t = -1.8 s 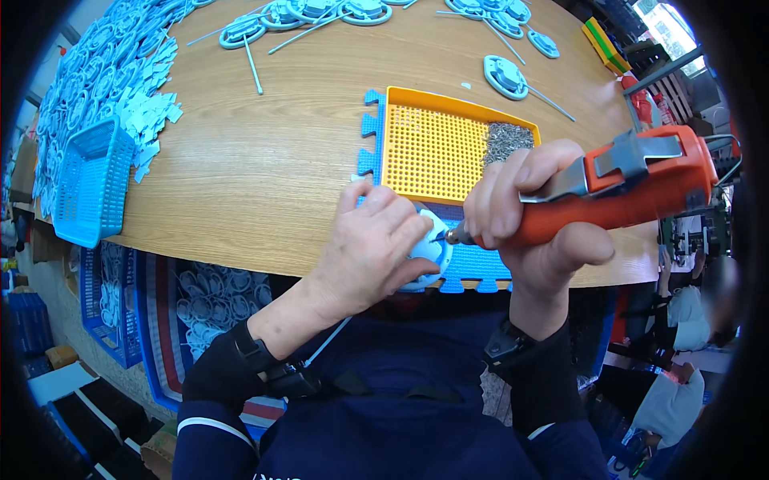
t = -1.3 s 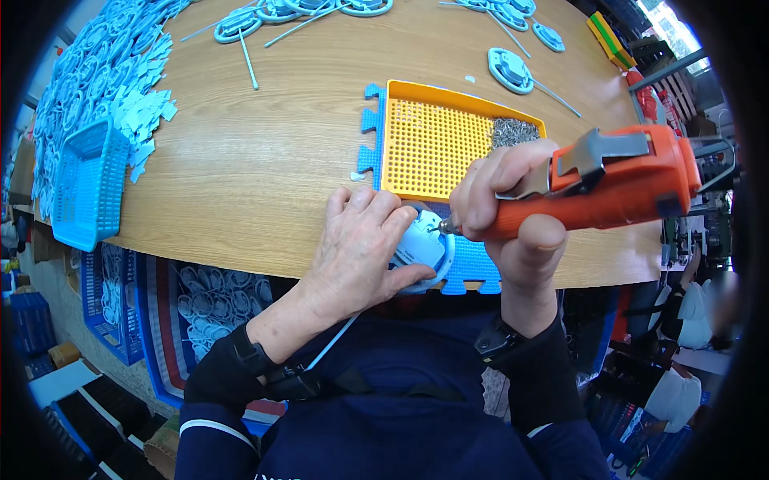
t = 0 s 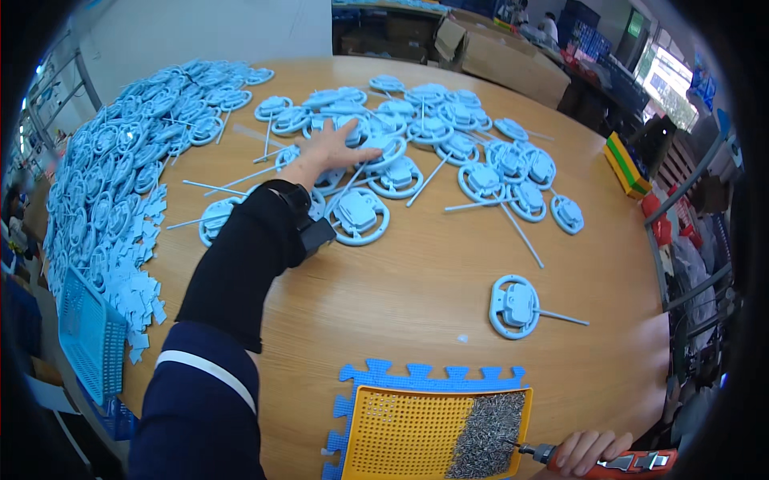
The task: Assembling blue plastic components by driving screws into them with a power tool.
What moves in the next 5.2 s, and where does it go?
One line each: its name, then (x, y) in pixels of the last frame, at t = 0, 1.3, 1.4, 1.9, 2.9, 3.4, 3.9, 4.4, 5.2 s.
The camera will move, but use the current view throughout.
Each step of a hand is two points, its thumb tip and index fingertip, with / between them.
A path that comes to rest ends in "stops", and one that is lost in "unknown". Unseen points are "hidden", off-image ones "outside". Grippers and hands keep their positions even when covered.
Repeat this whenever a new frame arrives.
orange electric screwdriver: (607, 462) (580, 473) (582, 474) (515, 472) (538, 428) outside outside outside outside
blue plastic wheel with rod: hidden (393, 133) (348, 99) outside stops
left hand: (376, 158)/(350, 121) (335, 175)/(353, 165) (285, 149)/(329, 142) outside outside/(327, 472) (189, 294)/(178, 280) unknown
right hand: outside/(611, 451) outside/(574, 433) outside/(571, 434) (499, 448)/(503, 398) (529, 415)/(536, 368) (481, 455)/(523, 415) outside/(528, 424) outside/(543, 427) (461, 459)/(531, 427)

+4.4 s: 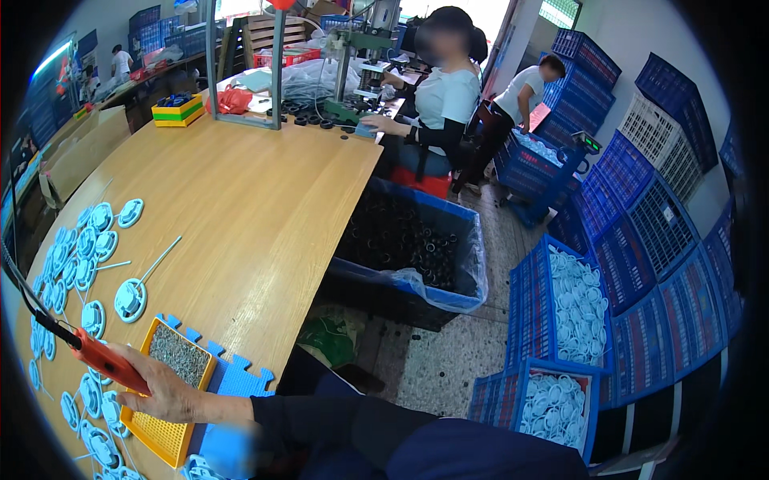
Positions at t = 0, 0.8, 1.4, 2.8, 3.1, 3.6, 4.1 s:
orange electric screwdriver: (111, 362) (118, 350) (119, 328) stops
left hand: outside outside outside outside/(193, 479) outside/(206, 479) outside outside/(207, 473)
right hand: (120, 403)/(105, 343) (160, 397)/(143, 341) (207, 437)/(188, 404) (220, 473)/(204, 463) (226, 470)/(206, 460) (213, 475)/(198, 467) (221, 476)/(202, 465)

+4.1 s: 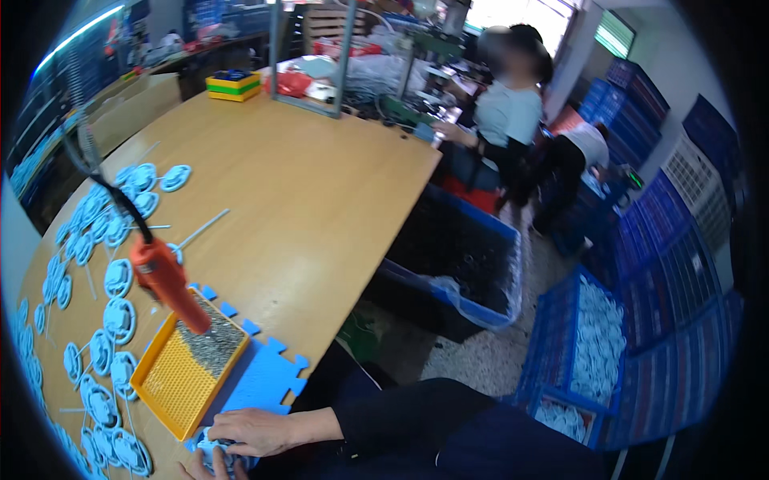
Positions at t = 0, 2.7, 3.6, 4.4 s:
orange electric screwdriver: (168, 283) (168, 283) (160, 263) (118, 305)
right hand: (233, 452)/(215, 438) (312, 262)/(353, 57) (167, 304)/(161, 280) (116, 342)/(114, 319)

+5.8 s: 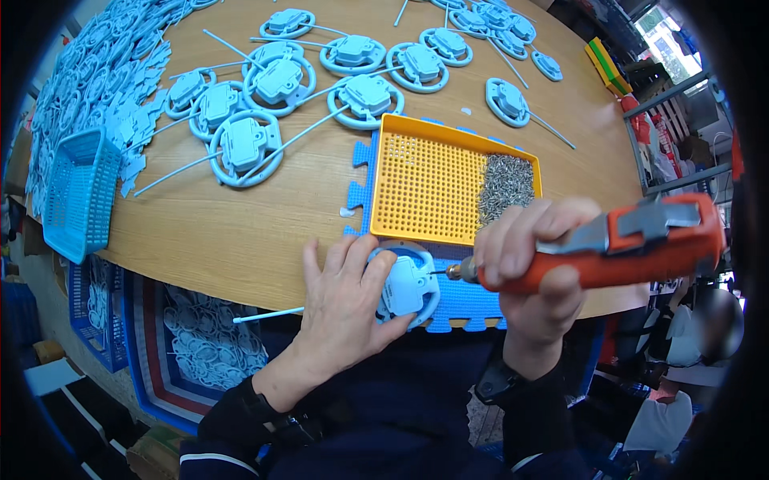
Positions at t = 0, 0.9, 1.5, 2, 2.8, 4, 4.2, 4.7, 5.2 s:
orange electric screwdriver: (601, 248) (584, 224) (542, 86) (531, 89) (579, 275) (548, 99) (536, 94) (535, 102) (651, 113)
blue plastic wheel with rod: (402, 284) (381, 299) hidden hidden hidden hidden hidden hidden hidden
blue plastic wheel with rod: (245, 148) (245, 148) (245, 148) (200, 176) (395, 286) hidden hidden hidden hidden
blue plastic wheel with rod: (365, 100) (365, 100) (365, 100) (365, 100) (365, 100) (365, 100) (370, 99) (361, 106) (346, 107)
small blue plastic cover plate: (402, 286) (379, 299) hidden hidden hidden hidden hidden hidden hidden
left hand: (404, 315)/(392, 260) (377, 334)/(361, 274) (237, 181)/(226, 124) (212, 224)/(178, 168) (395, 316)/(381, 260) (307, 237)/(298, 175) (364, 116)/(344, 85) (349, 120)/(325, 99) (356, 114)/(315, 104)
right hand: (578, 282)/(548, 215) (540, 249)/(519, 194) (493, 88)/(499, 86) (475, 86)/(484, 86) (537, 312)/(513, 242) (499, 97)/(504, 93) (487, 94)/(494, 92) (481, 97)/(489, 99) (581, 122)/(572, 105)

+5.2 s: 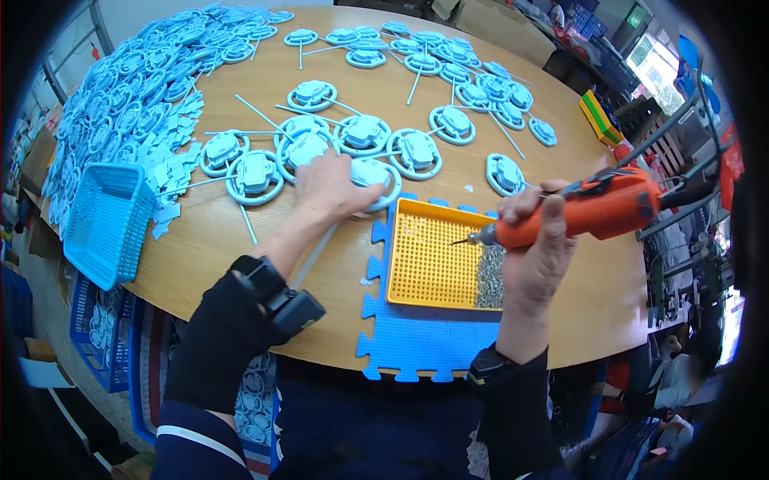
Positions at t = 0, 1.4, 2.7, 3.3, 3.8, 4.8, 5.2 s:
orange electric screwdriver: (577, 210) (525, 310) (520, 195) (580, 258) (530, 328) (568, 260) (516, 195)
blue plastic wheel with rod: (370, 184) (371, 357) hidden hidden hidden hidden hidden
blue plastic wheel with rod: (223, 151) (223, 151) (365, 316) (402, 339) (402, 339) (281, 382) hidden
blue plastic wheel with rod: (306, 152) (306, 152) (306, 152) (306, 152) (306, 152) (306, 152) (346, 175)
left hand: (378, 190)/(342, 177) (374, 381)/(363, 332) (360, 343)/(357, 290) (407, 362)/(397, 317) (410, 359)/(399, 315) (303, 401)/(289, 343) (347, 201)/(343, 152)
right hand: (550, 205)/(547, 189) (485, 341)/(478, 302) (477, 191)/(481, 189) (561, 268)/(538, 227) (475, 347)/(479, 307) (524, 265)/(526, 232) (475, 189)/(483, 182)

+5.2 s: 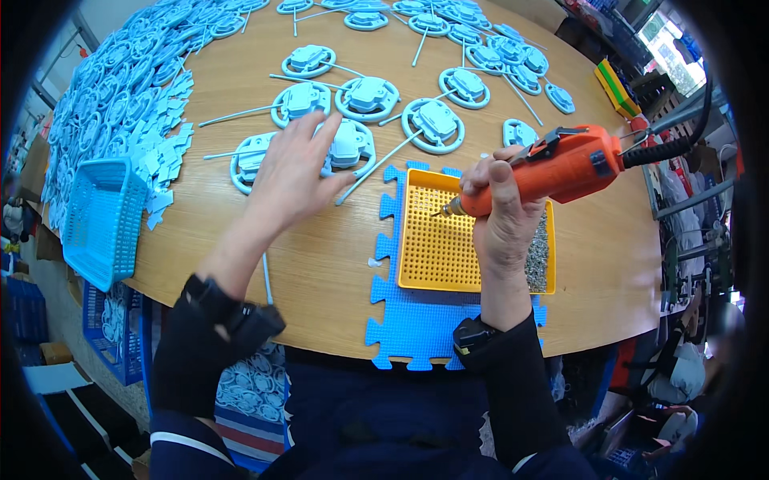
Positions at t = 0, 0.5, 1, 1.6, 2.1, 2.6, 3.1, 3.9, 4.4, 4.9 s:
orange electric screwdriver: (543, 172) (546, 174) (558, 337) (539, 337) (556, 169) (541, 146) (621, 246) (557, 330) (568, 308) (546, 152)
blue plastic wheel with rod: (342, 146) (314, 207) (399, 327) (398, 330) (248, 350) hidden hidden hidden hidden hidden
blue plastic wheel with rod: (255, 162) (255, 162) (255, 162) (255, 162) (255, 162) (274, 175) (408, 333) (410, 332) (370, 356) hidden
left hand: (344, 177)/(338, 122) (325, 235)/(305, 186) (410, 351)/(396, 307) (412, 348)/(396, 307) (263, 310)/(239, 256) (283, 203)/(262, 151) (399, 374)/(418, 313) (417, 356)/(420, 311) (371, 378)/(371, 332) (338, 222)/(341, 189)
right hand: (496, 163)/(503, 155) (506, 167)/(509, 159) (522, 361)/(505, 300) (444, 360)/(464, 310) (514, 159)/(520, 150) (492, 137)/(502, 135) (607, 234)/(586, 200) (481, 341)/(496, 300) (532, 325)/(523, 275) (500, 142)/(509, 135)

